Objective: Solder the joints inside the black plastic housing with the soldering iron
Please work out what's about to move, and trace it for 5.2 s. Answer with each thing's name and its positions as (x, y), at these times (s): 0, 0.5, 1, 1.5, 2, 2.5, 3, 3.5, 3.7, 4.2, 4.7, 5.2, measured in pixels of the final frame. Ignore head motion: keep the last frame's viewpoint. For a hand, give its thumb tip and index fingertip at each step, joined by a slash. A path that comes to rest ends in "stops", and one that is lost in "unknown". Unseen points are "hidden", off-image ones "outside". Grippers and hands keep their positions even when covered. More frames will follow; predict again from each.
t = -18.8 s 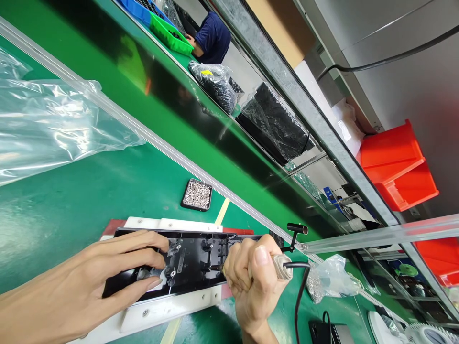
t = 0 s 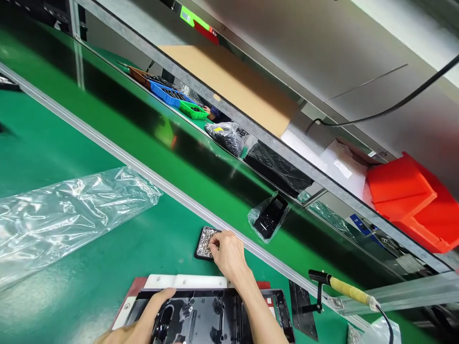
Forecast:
yellow-handled soldering iron: (346, 289) (346, 289) (348, 290) (373, 299) (371, 287) (352, 286) (355, 288) (365, 293) (371, 296) (365, 295) (372, 298) (381, 301)
right hand: (212, 243)/(208, 244) (265, 259)/(258, 270) (343, 283)/(359, 293) (378, 288)/(374, 288) (388, 284)/(382, 285) (364, 273)/(363, 276) (367, 274)/(364, 276) (377, 279)/(378, 284) (384, 283)/(388, 290) (380, 286)/(389, 289) (384, 276)/(392, 287) (396, 281)/(396, 290)

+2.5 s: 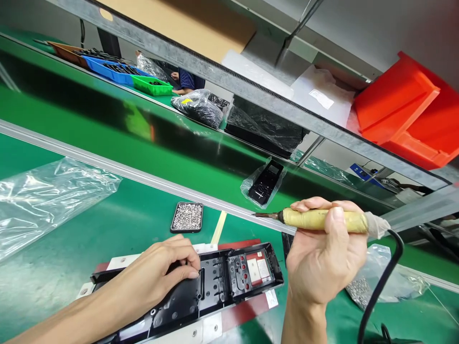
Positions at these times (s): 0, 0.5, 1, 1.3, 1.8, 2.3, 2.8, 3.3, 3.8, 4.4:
yellow-handled soldering iron: (323, 221) (325, 222) (335, 224) (344, 226) (338, 227) (344, 227) (354, 229) stops
left hand: (198, 260)/(190, 275) (186, 274)/(178, 297) (162, 273)/(161, 300) (155, 278)/(151, 306) (153, 293)/(140, 315) (165, 275)/(157, 298) (196, 260)/(192, 277) (199, 267)/(191, 285) (194, 263)/(191, 282) (179, 282)/(198, 279)
right hand: (336, 203)/(337, 207) (338, 203)/(336, 206) (349, 204)/(351, 210) (359, 208)/(363, 214) (357, 213)/(364, 213) (357, 199)/(369, 209) (371, 200)/(374, 211) (362, 208)/(373, 215) (355, 207)/(366, 214) (361, 210)/(366, 213)

